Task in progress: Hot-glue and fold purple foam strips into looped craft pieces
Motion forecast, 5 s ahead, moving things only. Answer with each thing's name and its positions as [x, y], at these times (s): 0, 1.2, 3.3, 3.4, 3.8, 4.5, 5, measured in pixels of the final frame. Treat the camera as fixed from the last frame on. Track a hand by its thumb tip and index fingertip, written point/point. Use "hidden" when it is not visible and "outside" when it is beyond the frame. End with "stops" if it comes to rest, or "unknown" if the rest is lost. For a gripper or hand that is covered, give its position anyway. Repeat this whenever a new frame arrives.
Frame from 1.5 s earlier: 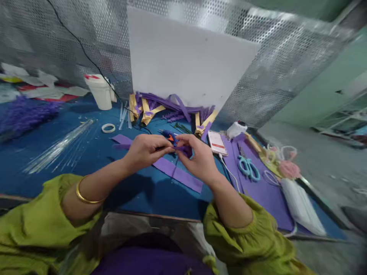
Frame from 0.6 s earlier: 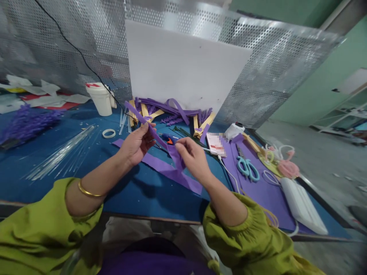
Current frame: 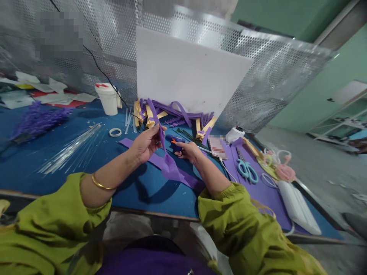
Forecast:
folded purple foam strip: [164, 147] [156, 147] [158, 141] [158, 141] [156, 140] [155, 140] [153, 139]
blue hot glue gun: [179, 143] [195, 130] hidden [185, 136] [184, 136] [182, 138] [180, 140]
left hand: [161, 124]/[163, 129] [156, 123]/[158, 127] [160, 121]/[157, 126] [160, 121]/[157, 126] [158, 120]/[156, 126] [155, 118]/[155, 123] [154, 116]/[152, 122]
right hand: [173, 143]/[177, 146] [190, 132]/[183, 133] unknown

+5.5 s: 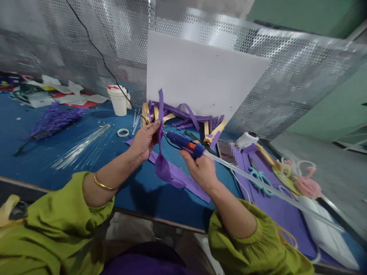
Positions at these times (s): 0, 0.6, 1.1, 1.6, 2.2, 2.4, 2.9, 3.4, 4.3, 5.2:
folded purple foam strip: [160, 143] [158, 142] [162, 143] [165, 143] [165, 143] [165, 143] [165, 143] [166, 142] [165, 142] [175, 142]
blue hot glue gun: [186, 144] [183, 148] [186, 145] [189, 143] [187, 144] [188, 144] [186, 144] [190, 143] [202, 136] [184, 161]
left hand: [164, 121]/[161, 127] [159, 119]/[157, 124] [165, 121]/[161, 127] [165, 127]/[162, 124] [165, 128]/[163, 124] [166, 128]/[164, 124] [167, 132]/[164, 124] [162, 126]/[159, 122] [162, 124]/[157, 122] [169, 129]/[164, 127]
right hand: [181, 151]/[184, 153] [177, 152]/[184, 157] [179, 151]/[185, 154] [183, 149]/[186, 153] [182, 150]/[185, 153] [182, 150]/[186, 152] [181, 151]/[184, 153] [183, 149]/[187, 157] [200, 136]/[192, 148] [192, 147]/[196, 154]

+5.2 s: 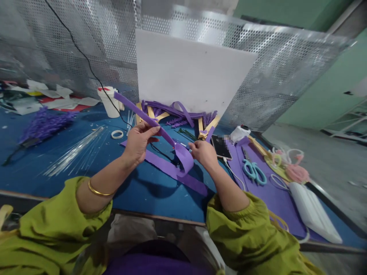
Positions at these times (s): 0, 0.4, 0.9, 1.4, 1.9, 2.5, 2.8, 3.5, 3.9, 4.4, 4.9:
folded purple foam strip: [170, 140] [172, 141] [174, 142] [174, 145] [174, 144] [174, 146] [175, 145] [177, 145] [179, 141] [190, 127] [186, 143]
left hand: [162, 127]/[158, 126] [173, 138]/[170, 137] [175, 139]/[170, 137] [176, 138]/[172, 141] [171, 132]/[172, 137] [175, 140]/[170, 140] [175, 138]/[173, 139] [173, 138]/[171, 138] [162, 125]/[158, 127] [135, 112]/[141, 106] [179, 146]/[177, 144]
right hand: [187, 144]/[192, 150] [174, 142]/[176, 143] [178, 142]/[177, 142] [176, 145]/[178, 151] [175, 146]/[177, 151] [175, 148]/[176, 150] [176, 148]/[177, 151] [177, 150]/[176, 145] [186, 146]/[184, 145] [207, 136]/[204, 136] [192, 144]/[188, 145]

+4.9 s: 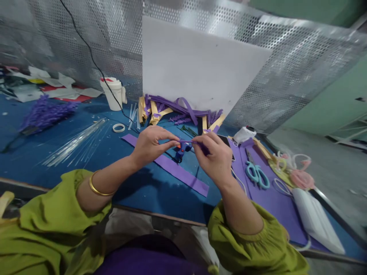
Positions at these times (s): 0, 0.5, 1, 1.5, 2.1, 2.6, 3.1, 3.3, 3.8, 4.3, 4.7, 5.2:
folded purple foam strip: [189, 141] [193, 137] [187, 145] [175, 159] [178, 153] [182, 146] [178, 143] [177, 143] [170, 140] [166, 139] stops
blue hot glue gun: [181, 150] [181, 150] [181, 150] [181, 150] [181, 150] [181, 150] [182, 150] [181, 145] [199, 129] [199, 133] [193, 139] [194, 139]
left hand: [182, 144]/[180, 142] [176, 128]/[174, 140] [183, 147]/[175, 154] [182, 157]/[178, 164] [182, 152]/[171, 157] [180, 141]/[176, 142] [175, 134]/[170, 135] [175, 132]/[170, 134] [167, 124]/[165, 127] [164, 122]/[163, 123] stops
right hand: [196, 142]/[191, 143] [206, 139]/[203, 140] [197, 143]/[196, 136] [180, 155]/[177, 160] [182, 150]/[181, 151] [190, 142]/[188, 148] [173, 149]/[180, 155] [174, 151]/[179, 152] [193, 136]/[199, 137] [190, 141]/[189, 141] [188, 144]/[186, 148] [187, 145]/[187, 148]

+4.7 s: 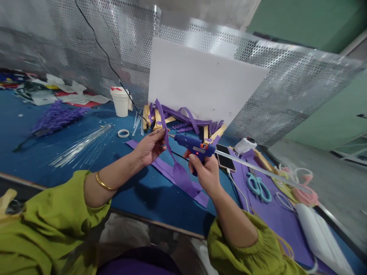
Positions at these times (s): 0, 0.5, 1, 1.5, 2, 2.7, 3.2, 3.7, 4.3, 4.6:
folded purple foam strip: [168, 145] [167, 146] [167, 147] [166, 147] [167, 147] [167, 148] [166, 148] [180, 146] [185, 154] [185, 153]
blue hot glue gun: [195, 147] [195, 148] [196, 149] [193, 149] [195, 149] [195, 149] [200, 145] [182, 152] stops
left hand: [168, 129]/[167, 131] [167, 129]/[165, 131] [169, 131]/[165, 132] [168, 130]/[163, 131] [170, 132]/[165, 133] [171, 132]/[166, 133] [163, 127]/[160, 128] [173, 137]/[168, 137] [185, 153]/[181, 153] [186, 155]/[183, 154]
right hand: [189, 152]/[187, 156] [188, 153]/[188, 156] [188, 154]/[188, 155] [185, 157]/[185, 155] [188, 155]/[188, 152] [188, 155]/[187, 150] [196, 146]/[193, 147] [184, 152]/[187, 156] [187, 151]/[184, 156] [185, 153]/[184, 152]

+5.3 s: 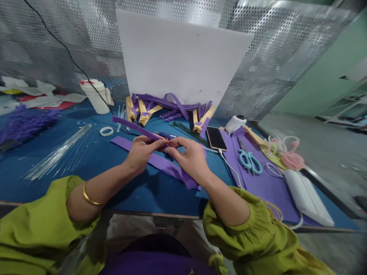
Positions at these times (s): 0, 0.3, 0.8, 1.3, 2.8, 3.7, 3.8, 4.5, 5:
folded purple foam strip: [166, 145] [166, 145] [165, 143] [164, 144] [161, 144] [152, 127] [151, 129] [115, 107] [133, 114]
left hand: [170, 141]/[167, 144] [165, 135]/[161, 136] [143, 119]/[144, 120] [135, 119]/[136, 116] [144, 124]/[144, 125] [157, 127]/[156, 125] [162, 131]/[162, 131] [126, 108]/[125, 112] [143, 116]/[142, 119]
right hand: [167, 147]/[168, 151] [170, 146]/[170, 152] [171, 146]/[170, 151] [170, 147]/[170, 153] [165, 148]/[165, 150] [171, 144]/[171, 143] [170, 145]/[170, 145] [176, 144]/[182, 150] [168, 145]/[175, 144]

